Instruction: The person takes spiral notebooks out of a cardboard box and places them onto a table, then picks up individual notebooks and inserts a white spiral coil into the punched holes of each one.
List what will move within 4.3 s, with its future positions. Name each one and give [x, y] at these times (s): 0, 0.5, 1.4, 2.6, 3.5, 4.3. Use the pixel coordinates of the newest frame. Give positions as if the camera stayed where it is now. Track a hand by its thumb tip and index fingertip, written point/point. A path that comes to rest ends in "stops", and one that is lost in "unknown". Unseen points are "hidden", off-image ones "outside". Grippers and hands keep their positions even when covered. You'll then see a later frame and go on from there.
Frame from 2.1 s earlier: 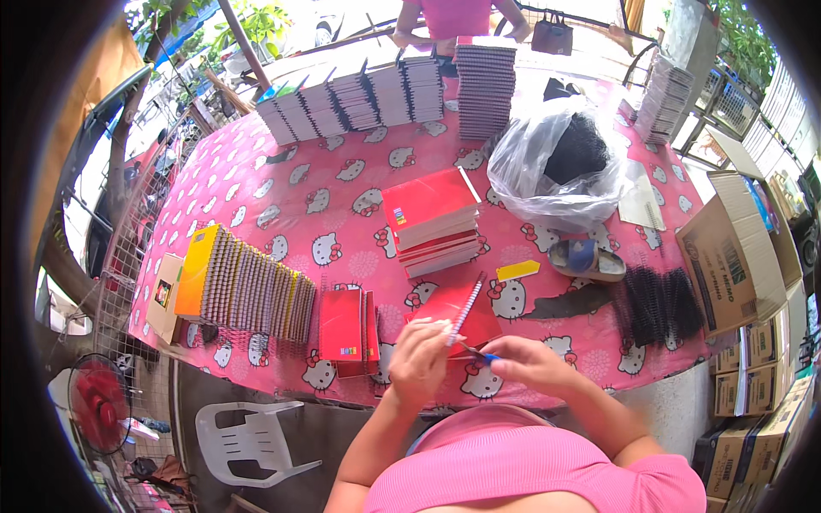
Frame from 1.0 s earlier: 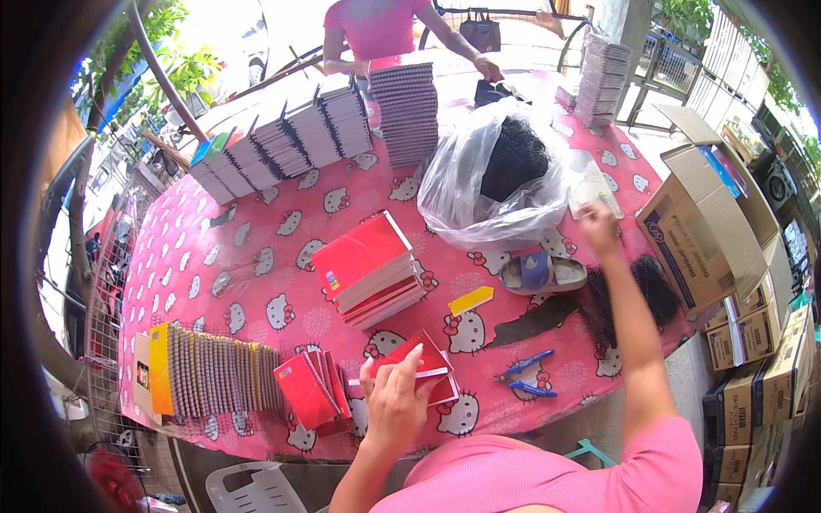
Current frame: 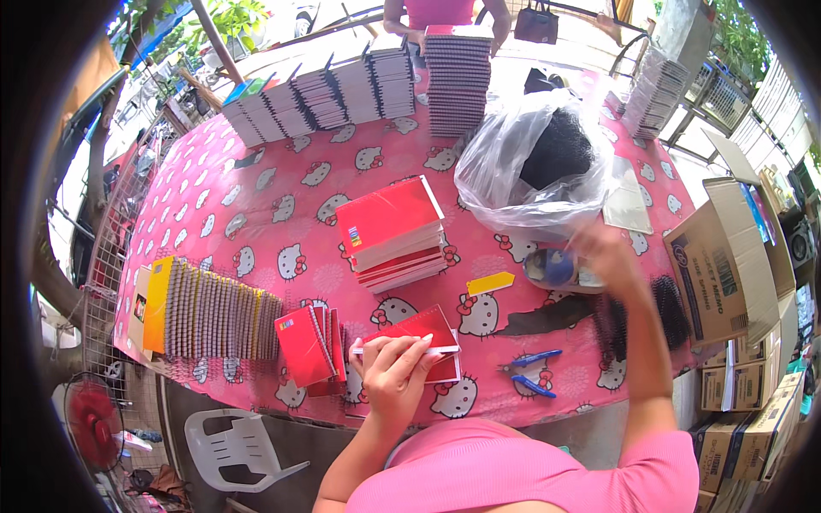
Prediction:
blue slide sandal: [562, 269] [562, 269] [562, 269] [565, 255] [462, 295] [663, 215]
red notebook: [408, 354] [407, 354] [408, 349] [415, 348] [422, 349] [428, 346]
black spiral coil: hidden [491, 344] [481, 343] [510, 344] [475, 339] [430, 337]
left hand: [432, 355]/[423, 341] [439, 351]/[430, 341] [440, 350]/[433, 336] [438, 352]/[430, 335] [403, 343]/[398, 327] [399, 349]/[384, 337]
right hand: [588, 256]/[572, 231] [483, 349]/[470, 331] [465, 352]/[463, 334] [580, 284]/[587, 261] [470, 315]/[459, 281] [637, 239]/[656, 236]

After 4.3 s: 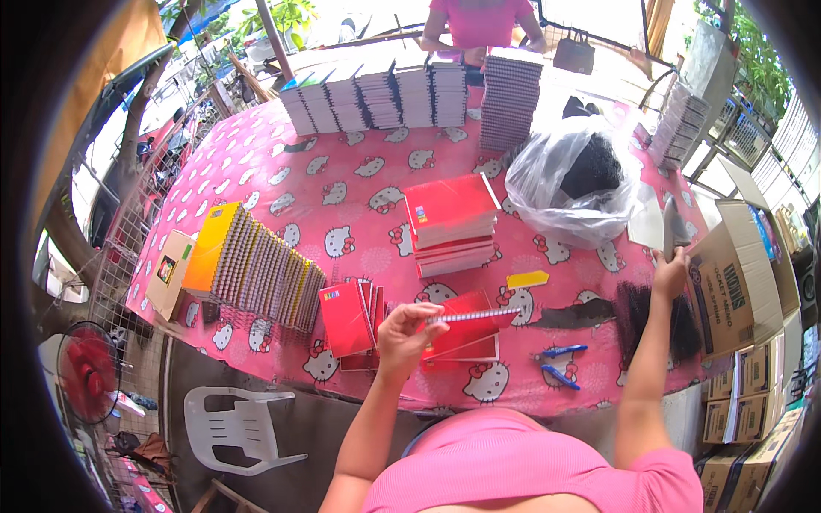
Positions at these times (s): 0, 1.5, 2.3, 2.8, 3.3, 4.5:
blue slide sandal: [673, 228] [641, 250] stops
red notebook: [470, 323] [350, 319] stops
red notebook: [459, 344] [459, 344] [459, 321] [457, 329] stops
left hand: [441, 325]/[431, 311] [328, 341]/[320, 348] [477, 327]/[473, 306] [482, 336]/[477, 322] stops
right hand: [651, 251]/[667, 249] [542, 371]/[553, 341] [496, 328]/[505, 314] [613, 303]/[619, 296] [637, 308]/[647, 310] [520, 334]/[509, 326]

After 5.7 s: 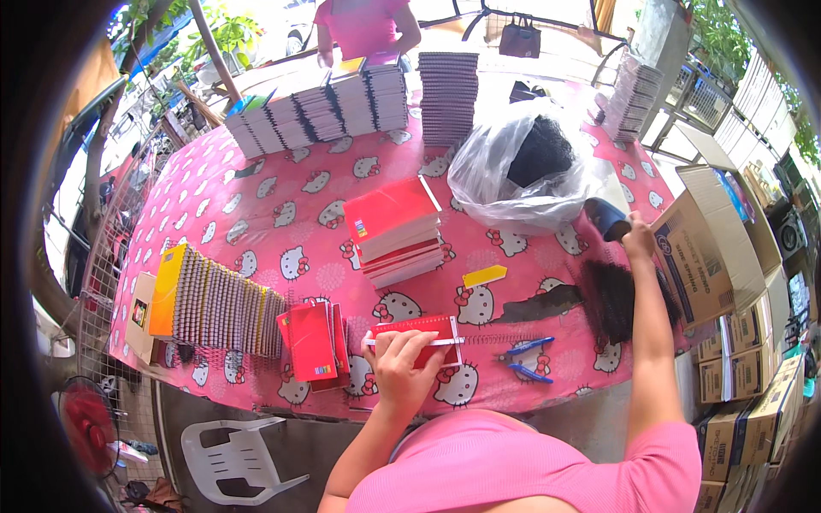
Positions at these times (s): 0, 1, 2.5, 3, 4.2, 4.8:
blue slide sandal: [608, 219] [516, 290] [519, 270] stops
blue-handled pliers: [526, 359] [526, 359] [526, 359] [526, 359] [504, 355] [521, 364]
red notebook: [416, 345] [428, 342] [442, 337] [414, 342] [381, 335] [315, 352]
black spiral coil: [494, 339] [495, 340] [448, 330] [414, 336] [379, 331] hidden
left hand: [440, 352]/[433, 339] [455, 346]/[439, 332] [406, 345]/[400, 325] [406, 345]/[400, 328] [355, 353]/[346, 348] [331, 301]/[320, 278]
right hand: [630, 229]/[634, 213] [495, 311]/[487, 274] [524, 282]/[529, 258] [425, 350]/[432, 328] [492, 375]/[495, 349] [451, 321]/[458, 298]

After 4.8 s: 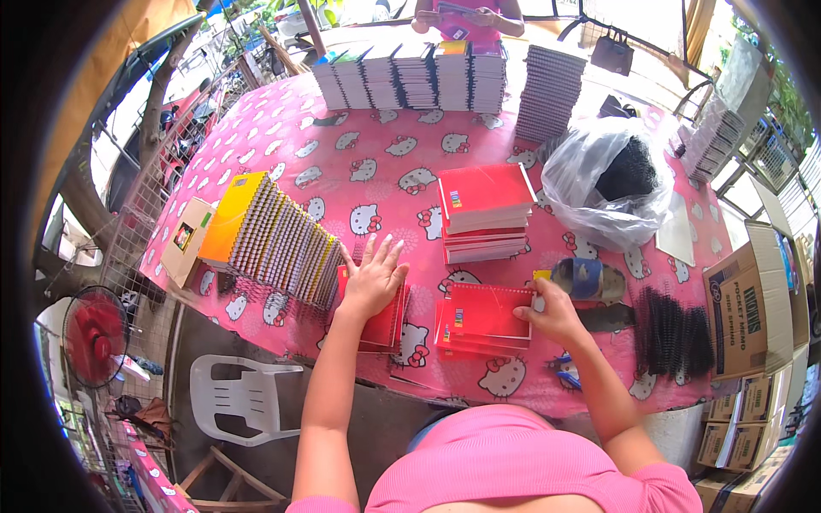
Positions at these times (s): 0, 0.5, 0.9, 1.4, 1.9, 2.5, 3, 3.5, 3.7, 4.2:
blue slide sandal: [588, 281] [588, 281] [588, 281] [588, 281] [588, 281] [588, 281] [588, 281] [618, 307] [591, 297] [516, 277]
red notebook: [490, 312] [518, 320] [539, 307] [552, 302] [539, 307] [521, 310] [517, 312] [514, 318] [501, 325] [465, 326]
black spiral coil: hidden hidden hidden hidden [556, 320] [548, 322] [543, 323] [570, 330] [568, 332] [517, 313]
left hand: [403, 264]/[395, 238] [468, 331]/[445, 291] [494, 318]/[495, 309] [505, 320]/[506, 308] [512, 322]/[504, 313] [506, 326]/[507, 310] [505, 326]/[506, 312] [511, 328]/[503, 312] [513, 330]/[502, 311] [473, 309]/[470, 295]
right hand: [516, 312]/[527, 292] [494, 324]/[506, 314] [574, 308]/[583, 296] [673, 285]/[678, 279] [547, 321]/[545, 312] [531, 319]/[535, 313] [551, 309]/[549, 301] [586, 301]/[580, 281] [555, 296]/[550, 284] [527, 291]/[523, 271]

